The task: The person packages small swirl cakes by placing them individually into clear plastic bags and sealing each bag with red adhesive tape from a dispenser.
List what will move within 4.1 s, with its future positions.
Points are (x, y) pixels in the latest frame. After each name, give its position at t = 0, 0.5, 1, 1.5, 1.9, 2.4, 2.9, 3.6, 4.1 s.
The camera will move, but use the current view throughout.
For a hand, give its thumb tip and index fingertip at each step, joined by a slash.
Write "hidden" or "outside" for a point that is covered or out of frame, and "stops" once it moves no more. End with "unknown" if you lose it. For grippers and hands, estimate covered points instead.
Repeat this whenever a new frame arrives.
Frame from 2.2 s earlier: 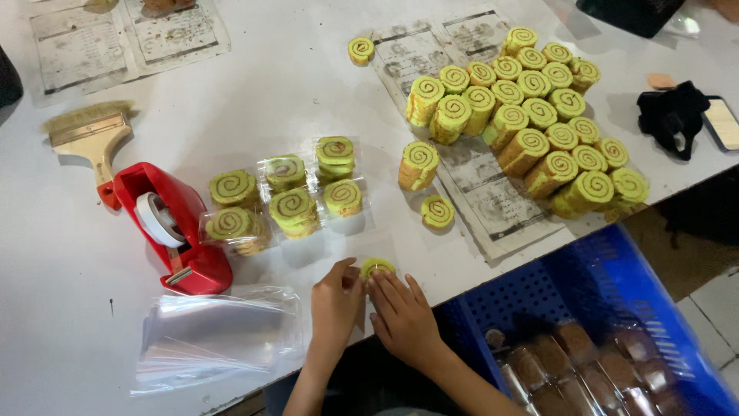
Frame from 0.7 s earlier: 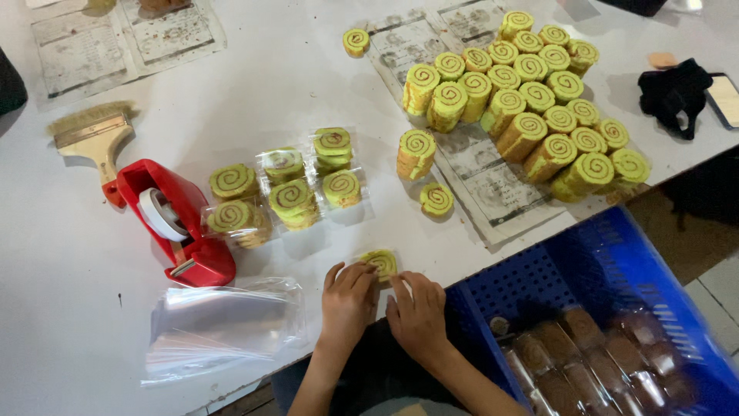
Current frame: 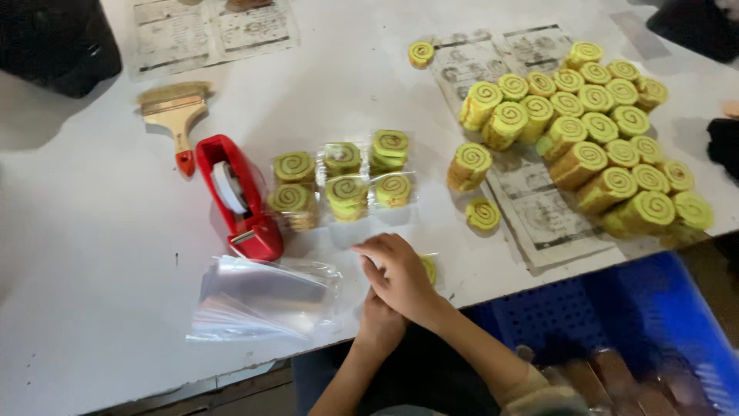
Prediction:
left hand: (406, 292)/(407, 276) (382, 296)/(381, 274) (408, 304)/(406, 276) (417, 308)/(414, 280) (415, 305)/(414, 279) (417, 307)/(417, 280) (405, 295)/(409, 289) (411, 289)/(413, 283) (409, 292)/(413, 282)
right hand: (361, 260)/(352, 250) (239, 217)/(253, 220) (233, 237)/(241, 235) (236, 251)/(241, 257) (241, 249)/(246, 260) (246, 254)/(251, 264) (348, 256)/(347, 250) (426, 279)/(429, 282) (422, 274)/(428, 283)

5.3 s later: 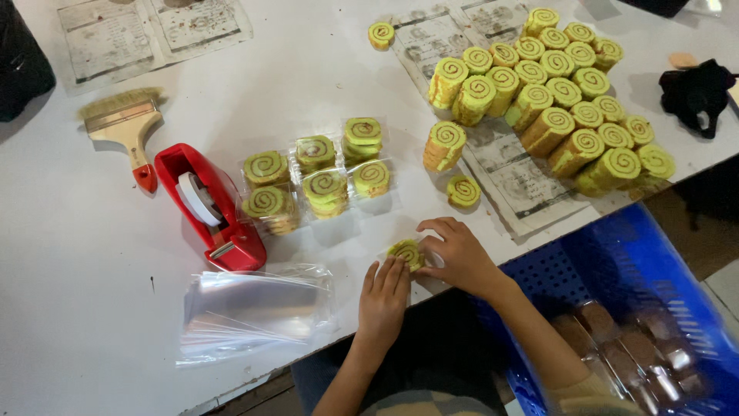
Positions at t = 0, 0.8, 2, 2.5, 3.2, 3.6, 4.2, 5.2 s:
green swirl cake slice in clear wrapper: (405, 255) (399, 266) (374, 172) stops
green swirl cake slice: (463, 192) (463, 192) (463, 192) (463, 192) (463, 192) (463, 192) (461, 190) (418, 255)
clear plastic wrapper: hidden hidden hidden (247, 305) (385, 255) (410, 260) (416, 258) (417, 259)
left hand: (403, 278)/(408, 265) (396, 278)/(392, 261) (344, 305)/(343, 288) (254, 334)/(210, 321) (326, 312)/(337, 298) (415, 302)/(412, 283) (425, 296)/(429, 295) (411, 271)/(410, 269)
right hand: (416, 272)/(426, 252) (420, 267)/(407, 262) (370, 207)/(368, 196) (265, 288)/(267, 286) (407, 242)/(411, 244) (456, 218)/(465, 199) (455, 205)/(468, 163) (448, 258)/(445, 248)

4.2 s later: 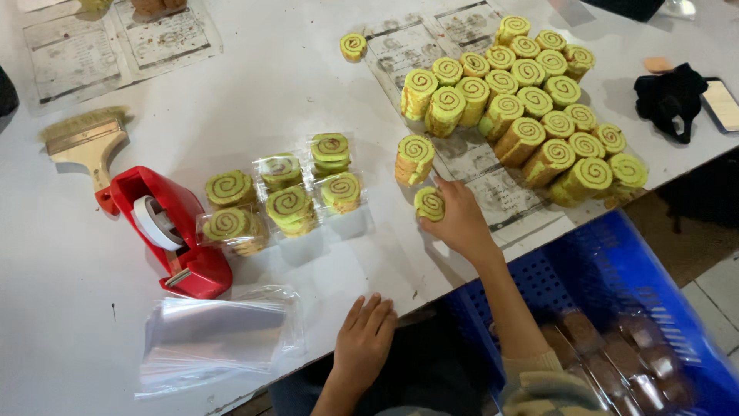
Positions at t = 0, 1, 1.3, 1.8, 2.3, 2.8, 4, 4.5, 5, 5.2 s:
green swirl cake slice: (430, 205) (386, 272) (387, 270) (388, 267) (388, 269) (391, 265) (392, 269) (376, 269) (356, 270) (359, 275)
clear plastic wrapper: (381, 277) (383, 278) (386, 276) (383, 261) (383, 251) (385, 248) (392, 266) (375, 265) (361, 272) (356, 274)
left hand: (391, 317)/(394, 315) (377, 291)/(376, 288) (372, 283)/(369, 277) (373, 276)/(369, 279) (363, 247)/(363, 228) (366, 251)/(369, 238) (381, 283)/(388, 280) (374, 289)/(380, 282) (346, 308)/(352, 293) (345, 313)/(353, 299)
right hand: (421, 221)/(435, 177) (414, 276)/(412, 265) (409, 266)/(409, 261) (386, 293)/(383, 272) (383, 296)/(380, 273) (385, 298)/(382, 272) (399, 295)/(401, 283) (392, 295)/(383, 274) (173, 260)/(204, 278) (166, 263)/(171, 264)

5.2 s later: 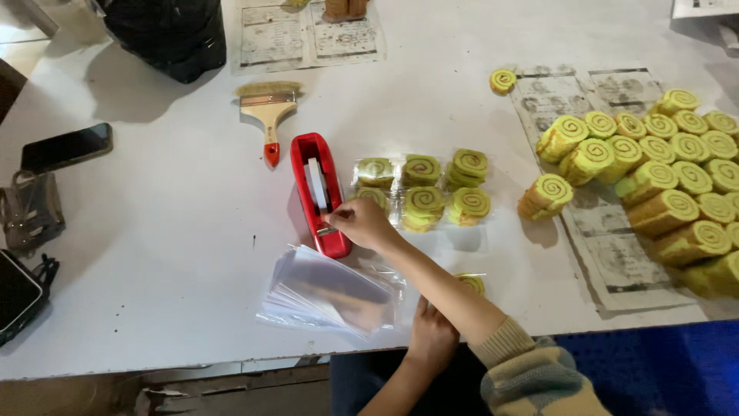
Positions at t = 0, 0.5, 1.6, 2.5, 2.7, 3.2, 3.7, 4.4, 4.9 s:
left hand: (449, 318)/(460, 307) (448, 316)/(457, 305) (449, 316)/(453, 300) (460, 307)/(466, 296) (462, 306)/(468, 297) (465, 309)/(469, 300) (467, 306)/(470, 296) (468, 303)/(475, 293) (453, 302)/(473, 285)
right hand: (325, 218)/(324, 221) (336, 243)/(337, 245) (333, 240)/(341, 247) (480, 277)/(475, 277) (486, 297)/(481, 292) (477, 299)/(484, 287) (477, 303)/(484, 294) (478, 307)/(482, 300) (488, 294)/(485, 285)

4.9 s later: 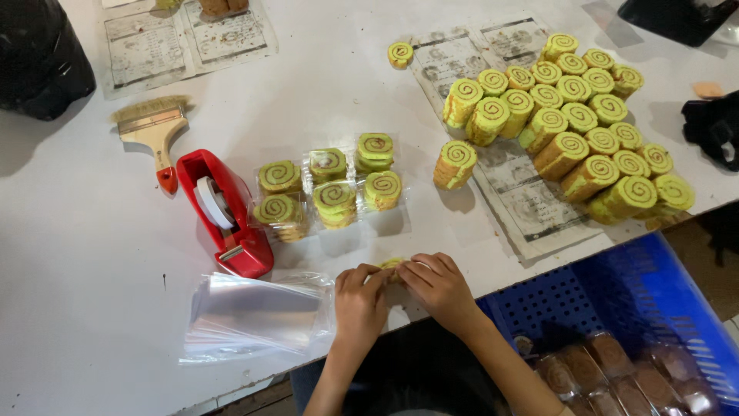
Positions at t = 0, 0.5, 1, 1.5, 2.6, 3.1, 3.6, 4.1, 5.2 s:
green swirl cake slice: (391, 269) (400, 235) (381, 181) stops
green swirl cake slice: (458, 156) (458, 156) (458, 156) (458, 156) (458, 156) (458, 156) (454, 154) (451, 158) (412, 273)
clear plastic wrapper: (391, 269) (400, 235) (381, 181) stops
clear plastic wrapper: hidden hidden hidden hidden (331, 281) (393, 276) (394, 279) (397, 284) (413, 282)
left hand: (377, 291)/(391, 270) (377, 267)/(370, 246) (377, 274)/(384, 266) (364, 301)/(372, 288) (238, 332)/(229, 319) (407, 318)/(405, 288) (408, 322)/(403, 301) (414, 319)/(411, 309) (412, 304)/(413, 298)
right hand: (404, 276)/(399, 268) (416, 237)/(415, 231) (404, 200)/(387, 187) (347, 251)/(348, 249) (352, 259)/(349, 258) (413, 255)/(430, 241) (463, 170)/(452, 131) (458, 171)/(456, 146) (423, 278)/(415, 253)

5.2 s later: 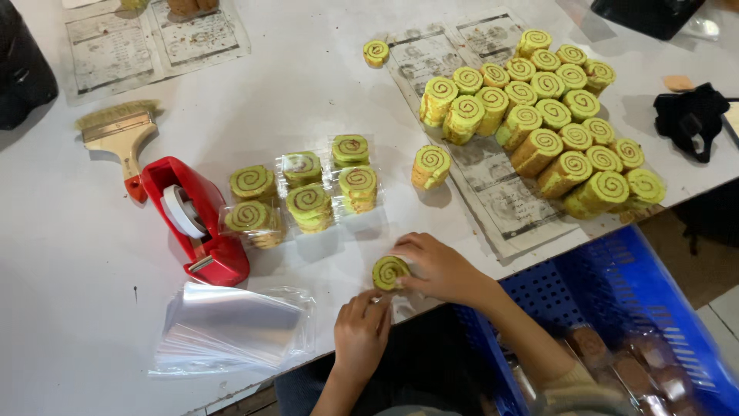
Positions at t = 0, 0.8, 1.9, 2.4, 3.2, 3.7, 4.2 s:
green swirl cake slice: (390, 274) (396, 271) (399, 270) (398, 274) (363, 264) (359, 259) (362, 257)
clear plastic wrapper: (389, 283) (393, 265) (401, 266) (400, 272) (361, 263) (355, 258) (359, 257)
left hand: (388, 306)/(389, 299) (379, 274)/(377, 272) (393, 275)/(395, 275) (395, 287)/(398, 287) (358, 296)/(349, 274) (318, 302)/(310, 284) (287, 351)/(282, 337)
right hand: (399, 279)/(390, 254) (384, 312)/(390, 274) (393, 306)/(395, 275) (400, 302)/(416, 283) (262, 266)/(248, 253) (198, 242)/(204, 243) (198, 255)/(205, 261)

